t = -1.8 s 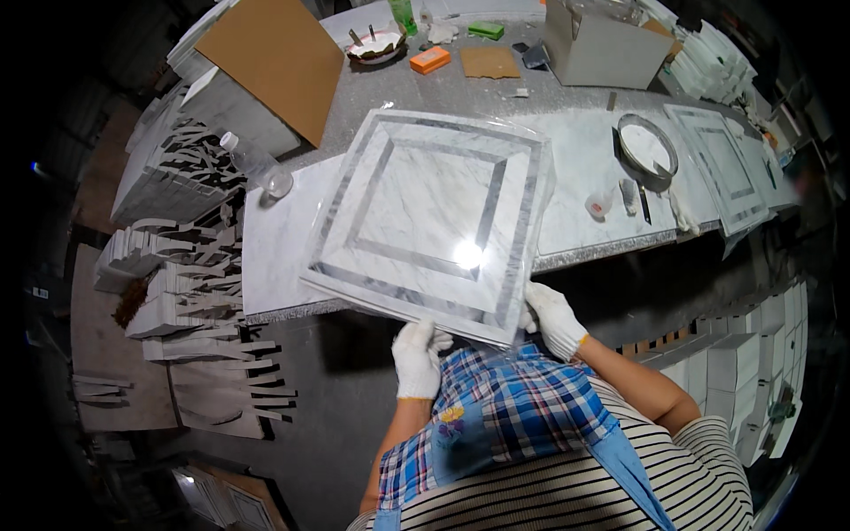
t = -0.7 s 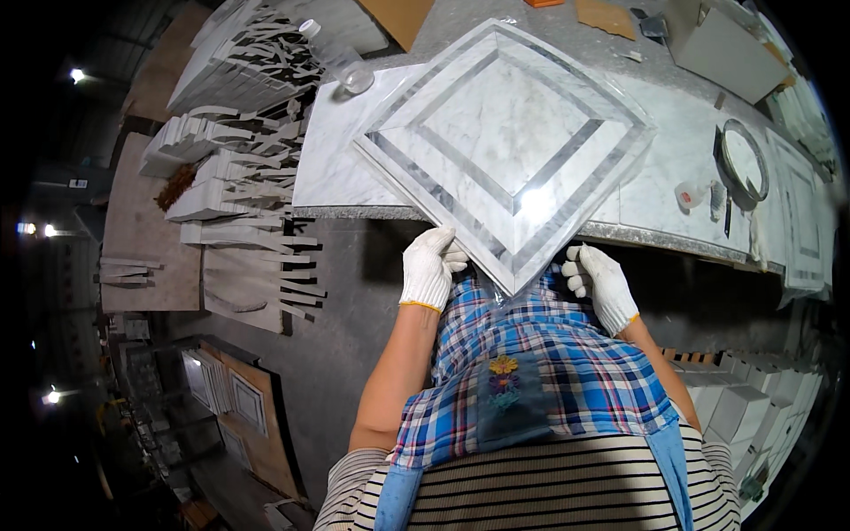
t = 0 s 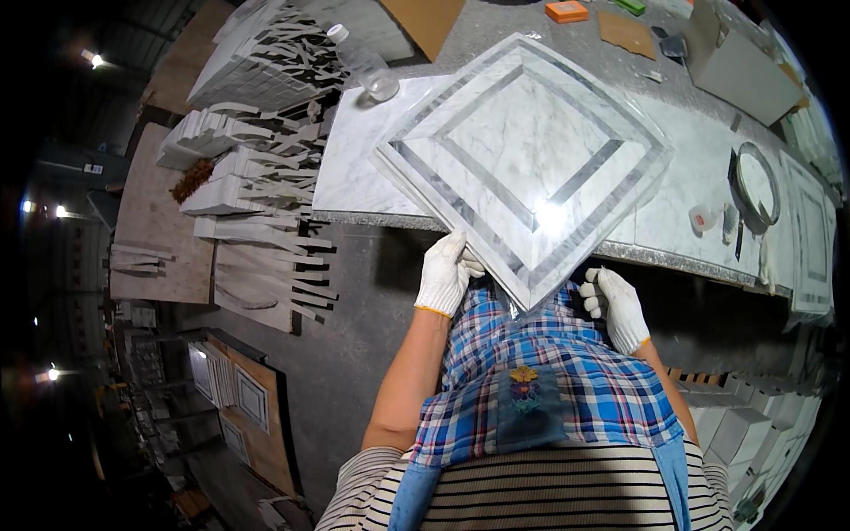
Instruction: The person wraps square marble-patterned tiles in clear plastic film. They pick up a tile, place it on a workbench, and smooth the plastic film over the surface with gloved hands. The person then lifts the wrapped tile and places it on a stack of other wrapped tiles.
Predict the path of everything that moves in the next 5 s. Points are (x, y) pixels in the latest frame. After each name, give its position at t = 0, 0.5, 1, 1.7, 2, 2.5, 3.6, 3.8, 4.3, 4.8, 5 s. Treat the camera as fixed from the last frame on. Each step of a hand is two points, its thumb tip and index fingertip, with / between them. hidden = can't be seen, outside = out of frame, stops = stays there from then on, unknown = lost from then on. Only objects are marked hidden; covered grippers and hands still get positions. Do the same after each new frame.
left hand: (458, 230)/(472, 240) (464, 223)/(473, 239) (461, 222)/(473, 237) (474, 227)/(476, 237) (475, 229)/(477, 238) (475, 230)/(479, 239) (477, 227)/(483, 242) (485, 234)/(492, 247) (463, 213)/(479, 230) stops
right hand: (602, 271)/(589, 277) (597, 271)/(584, 276) (603, 271)/(589, 274) (525, 244)/(510, 224) (509, 234)/(495, 219) (509, 236)/(494, 220) (498, 275)/(487, 225) (513, 277)/(496, 232) (534, 274)/(517, 247) (531, 279)/(516, 246) (532, 288)/(525, 248)

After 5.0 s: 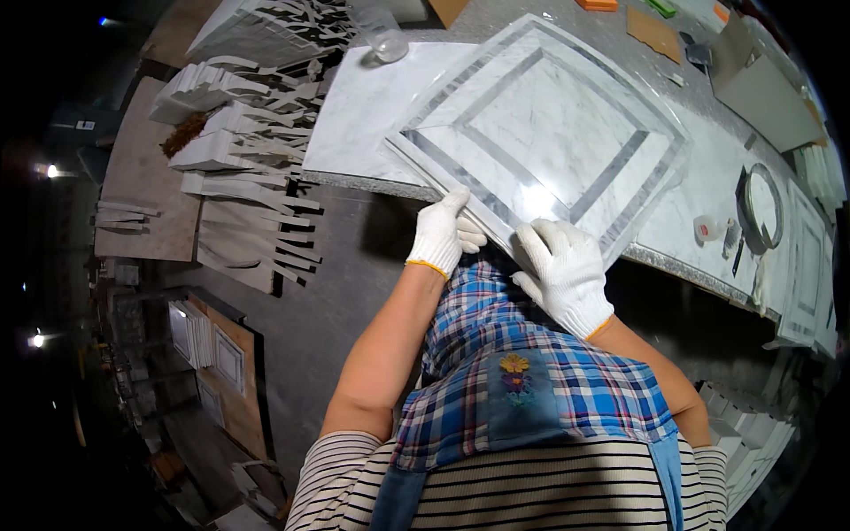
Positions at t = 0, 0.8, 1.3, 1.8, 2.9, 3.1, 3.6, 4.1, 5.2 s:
square marble tile in clear plastic film: (543, 127) (544, 129) (562, 130) (571, 131) (556, 132) stops
right hand: (529, 273)/(528, 231) (543, 275)/(532, 247) (532, 274)/(528, 249) (529, 276)/(526, 251) (633, 221)/(655, 204) (632, 220)/(653, 205) (636, 219)/(652, 203) (640, 226)/(655, 204) (655, 238)/(658, 211)

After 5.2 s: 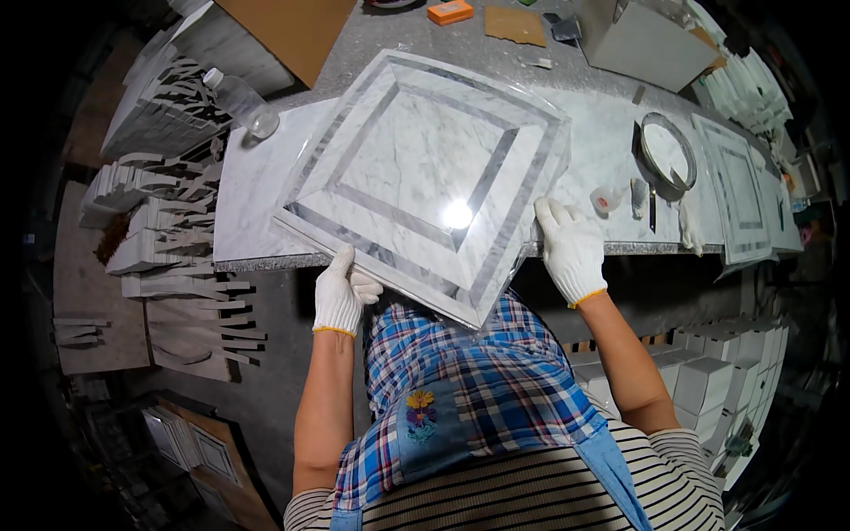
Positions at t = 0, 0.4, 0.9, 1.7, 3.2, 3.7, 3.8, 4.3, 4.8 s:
small plastic glue bottle with red label: (607, 198) (607, 198) (607, 198) (607, 198) (615, 149) stops
left hand: (345, 244)/(365, 260) (344, 244)/(362, 260) (348, 243)/(365, 258) (344, 270)/(369, 281) (310, 230)/(317, 244) (315, 216)/(321, 238) (314, 212)/(322, 235) (295, 165)/(301, 194) (301, 128)/(289, 148)
right hand: (551, 228)/(544, 202) (550, 229)/(543, 203) (551, 226)/(543, 200) (563, 242)/(568, 213) (606, 165)/(627, 155) (556, 119)/(568, 108) (556, 117)/(567, 111) (565, 145)/(579, 156) (556, 206)/(573, 214)

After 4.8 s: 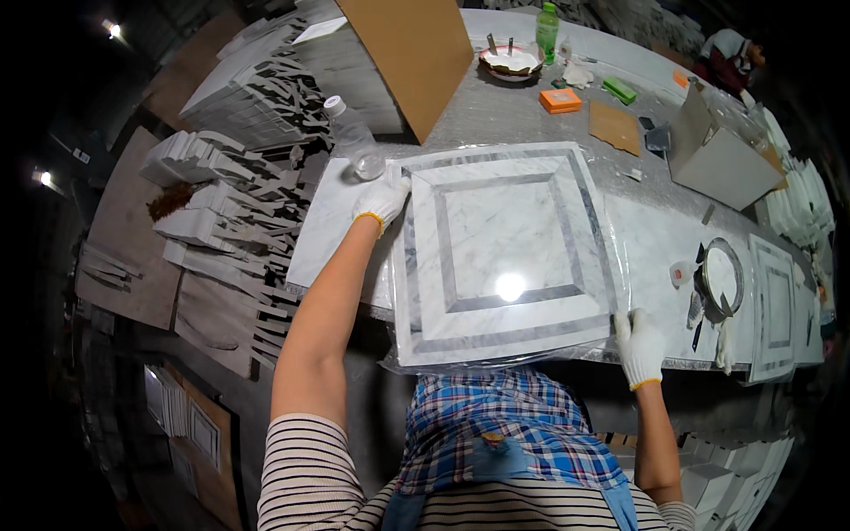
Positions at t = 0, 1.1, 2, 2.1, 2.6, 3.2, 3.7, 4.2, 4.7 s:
square marble tile in clear plastic film: (505, 240) (491, 239) (493, 239) (493, 240) (494, 239) (489, 249) stops
left hand: (407, 181)/(387, 194) (384, 223)/(368, 225) (456, 352)/(460, 362) (482, 368)/(486, 379) (474, 333)/(491, 346) (457, 346)/(466, 350) (454, 347)/(464, 350) (454, 346)/(464, 349) (419, 344)/(430, 346)
right hand: (620, 315)/(632, 323) (593, 349)/(569, 362) (590, 350)/(565, 357) (589, 348)/(564, 356) (583, 349)/(564, 354) (562, 375)/(549, 376) (555, 379)/(547, 381) unknown

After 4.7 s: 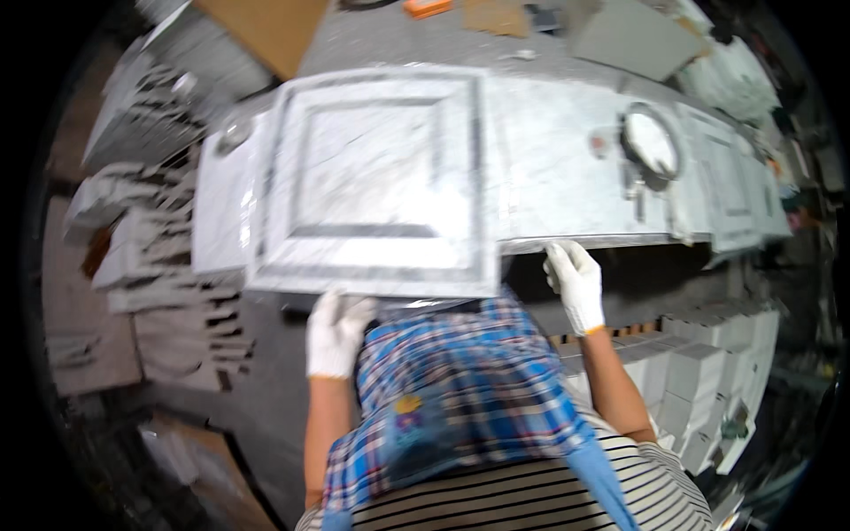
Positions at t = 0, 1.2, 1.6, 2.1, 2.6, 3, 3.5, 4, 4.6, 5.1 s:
square marble tile in clear plastic film: (375, 169) (371, 177) (362, 173) (341, 185) (341, 185) (341, 185) (353, 177) (479, 163) stops
small plastic glue bottle with red label: (603, 143) (558, 160) (387, 227) (332, 283) (344, 288) (336, 270) (334, 271) (340, 249) (464, 217) (542, 231)
left hand: (332, 290)/(347, 288) (331, 277)/(340, 279) (335, 276)/(345, 278) (343, 300)/(339, 290) (353, 298)/(357, 289) (286, 286)/(295, 287) (293, 273)/(302, 270) (289, 283)/(293, 270) (415, 293)/(409, 267) (462, 324)/(457, 298)
right hand: (555, 247)/(549, 249) (570, 160)/(567, 154) (410, 222)/(403, 198) (368, 281)/(356, 258) (367, 296)/(361, 265) (356, 268)/(355, 247) (350, 270)/(354, 249) (339, 268)/(337, 244) (444, 232)/(448, 214) (522, 237)/(536, 202)

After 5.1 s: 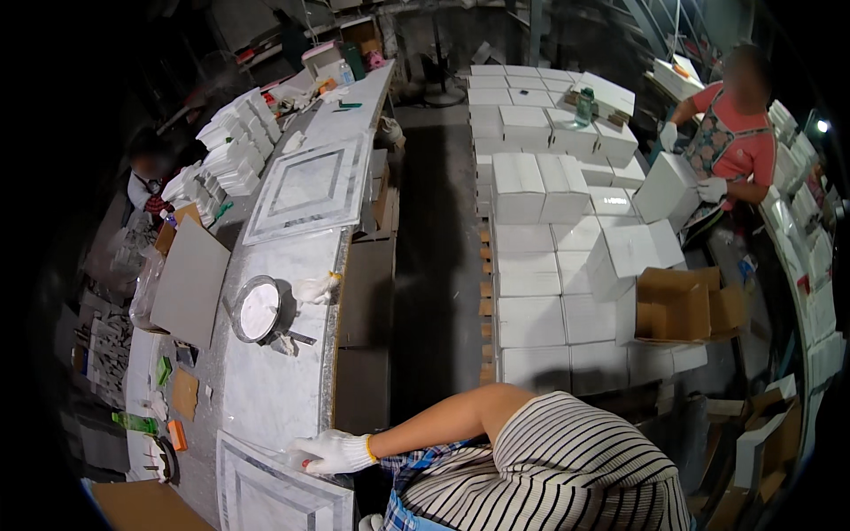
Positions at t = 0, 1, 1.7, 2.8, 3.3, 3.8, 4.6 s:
small plastic glue bottle with red label: (300, 459) (315, 423) (357, 477) (354, 472) (356, 474) (355, 460) (370, 475)
left hand: (376, 511)/(365, 504) (331, 502)/(323, 490) (372, 494)/(359, 480) (389, 481)/(373, 467) (392, 482)/(377, 469) (394, 484)/(380, 471) (401, 473)/(387, 462)
right hand: (308, 468)/(289, 449) (314, 436)/(317, 416) (364, 495)/(353, 468) (369, 487)/(359, 470) (369, 487)/(358, 468) (367, 473)/(358, 455) (376, 492)/(372, 493)

